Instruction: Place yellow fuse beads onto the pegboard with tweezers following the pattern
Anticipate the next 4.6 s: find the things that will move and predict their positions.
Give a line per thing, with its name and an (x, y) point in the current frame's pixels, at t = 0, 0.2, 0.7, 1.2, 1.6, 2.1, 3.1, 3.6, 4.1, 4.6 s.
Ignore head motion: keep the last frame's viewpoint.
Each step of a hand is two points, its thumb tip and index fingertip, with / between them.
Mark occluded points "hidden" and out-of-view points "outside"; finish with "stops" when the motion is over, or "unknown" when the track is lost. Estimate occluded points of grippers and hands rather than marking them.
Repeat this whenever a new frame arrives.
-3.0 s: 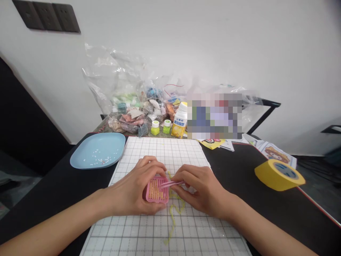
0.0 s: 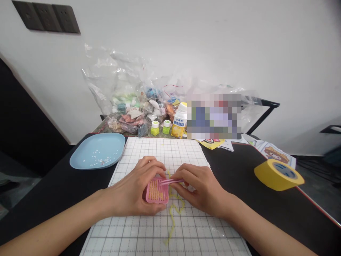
pink tweezers: (174, 181) (174, 181) (173, 184) (184, 164) (182, 167) (182, 167) (183, 164) (182, 172) (183, 169) (184, 162)
left hand: (162, 208)/(167, 183) (162, 208)/(167, 184) (163, 207)/(168, 183) (162, 209)/(167, 184) (163, 210)/(167, 185) (163, 210)/(167, 185) (163, 212)/(168, 184) (162, 205)/(168, 181) (163, 201)/(166, 180) (164, 201)/(166, 181)
right hand: (173, 183)/(172, 181) (173, 183)/(172, 182) (172, 186)/(172, 185) (182, 165)/(186, 167) (181, 167)/(183, 169) (181, 167)/(184, 169) (182, 165)/(184, 168) (179, 173)/(185, 175) (180, 170)/(184, 172) (185, 163)/(184, 164)

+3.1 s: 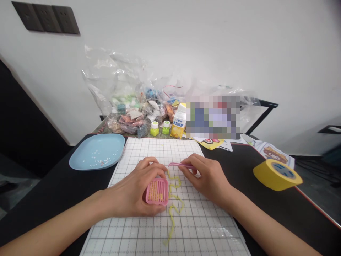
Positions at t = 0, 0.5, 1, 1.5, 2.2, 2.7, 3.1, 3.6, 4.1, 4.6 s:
pink grooved bead tray: (157, 191) (156, 188) (156, 186) stops
pink tweezers: (182, 165) (181, 172) (182, 170) (183, 162) (189, 157) (189, 155) stops
left hand: (163, 212)/(167, 185) (162, 206)/(168, 181) (163, 201)/(165, 181) (163, 201)/(166, 181) (163, 201)/(166, 182) (162, 201)/(166, 182) (162, 201)/(167, 182) (162, 201)/(167, 183) (163, 202)/(166, 182) (163, 199)/(166, 181)
right hand: (181, 166)/(183, 168) (179, 173)/(185, 175) (179, 171)/(184, 172) (184, 164)/(184, 164) (189, 157)/(188, 159) (191, 156)/(187, 155) (192, 157)/(186, 154) (193, 155)/(187, 152) (193, 155)/(186, 150) (188, 155)/(186, 154)

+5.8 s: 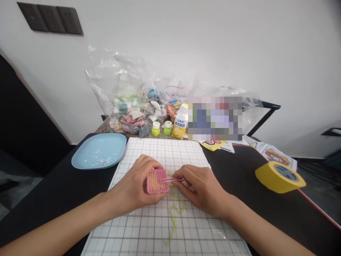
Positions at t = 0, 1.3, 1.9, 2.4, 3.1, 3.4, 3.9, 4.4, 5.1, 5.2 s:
pink grooved bead tray: (157, 181) (159, 188) (157, 183) (157, 183) (158, 183) (158, 183) (157, 185) (158, 188) (157, 182) (157, 182)
pink tweezers: (175, 180) (182, 168) (182, 169) (174, 181) (174, 181) (179, 175) (183, 166) (183, 167) (181, 170) (183, 166)
left hand: (163, 191)/(164, 176) (164, 206)/(170, 183) (164, 196)/(167, 178) (165, 194)/(166, 178) (164, 197)/(165, 180) (163, 195)/(165, 178) (163, 199)/(168, 179) (163, 203)/(169, 181) (162, 194)/(164, 176) (163, 194)/(165, 177)
right hand: (174, 181)/(174, 180) (181, 168)/(183, 169) (181, 170)/(182, 170) (176, 183)/(172, 182) (174, 184)/(171, 182) (179, 176)/(177, 177) (182, 167)/(183, 168) (182, 168)/(183, 168) (181, 172)/(180, 172) (182, 169)/(182, 169)

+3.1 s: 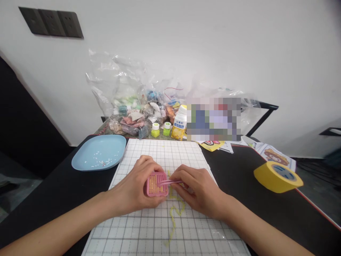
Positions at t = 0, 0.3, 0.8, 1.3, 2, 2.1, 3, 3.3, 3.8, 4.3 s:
pink tweezers: (174, 182) (178, 176) (182, 167) (182, 167) (180, 171) (182, 167) (174, 182) (174, 182) (182, 169) (181, 165)
left hand: (164, 197)/(165, 181) (163, 196)/(164, 179) (163, 200)/(167, 180) (163, 204)/(168, 182) (162, 194)/(163, 177) (162, 194)/(164, 177) (163, 194)/(165, 179) (162, 194)/(164, 179) (161, 192)/(164, 176) (156, 197)/(166, 173)
right hand: (174, 184)/(171, 183) (178, 177)/(176, 177) (182, 168)/(183, 168) (181, 168)/(183, 169) (180, 173)/(179, 173) (181, 169)/(181, 170) (174, 184)/(171, 183) (175, 184)/(172, 183) (181, 171)/(181, 172) (181, 166)/(181, 169)

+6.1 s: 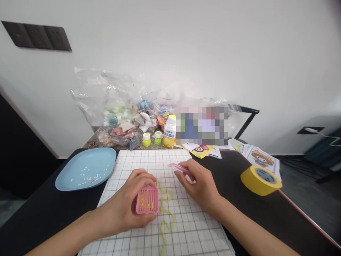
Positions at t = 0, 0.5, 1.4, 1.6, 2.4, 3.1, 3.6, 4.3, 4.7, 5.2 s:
pink grooved bead tray: (147, 200) (146, 199) (146, 198) (146, 199) (147, 199) (146, 199) (146, 192) stops
pink tweezers: (182, 169) (190, 149) (195, 137) (196, 138) (201, 143) (201, 144) (179, 172) (173, 172) (215, 146) (213, 144)
left hand: (152, 214)/(158, 193) (153, 211)/(154, 192) (153, 211)/(154, 192) (152, 211)/(154, 192) (153, 212)/(155, 193) (153, 212)/(155, 193) (152, 202)/(154, 185) stops
right hand: (178, 171)/(177, 170) (201, 156)/(191, 143) (204, 142)/(198, 129) (202, 144)/(198, 129) (208, 148)/(205, 132) (209, 150)/(207, 132) (175, 171)/(173, 164) (178, 177)/(169, 174) (216, 145)/(214, 146) (213, 150)/(210, 141)

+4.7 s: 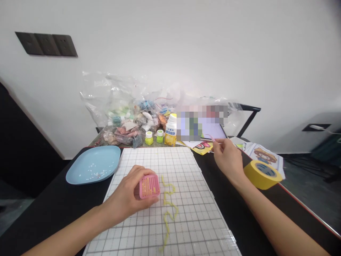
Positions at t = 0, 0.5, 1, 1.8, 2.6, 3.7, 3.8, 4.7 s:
pink tweezers: (215, 142) (213, 140) (180, 166) (190, 132) (175, 168) (167, 182) (167, 182) (169, 181)
right hand: (216, 141)/(214, 141) (213, 146)/(210, 137) (180, 169)/(175, 167) (192, 133)/(193, 136) (170, 169)/(176, 174) (165, 183)/(165, 183) stops

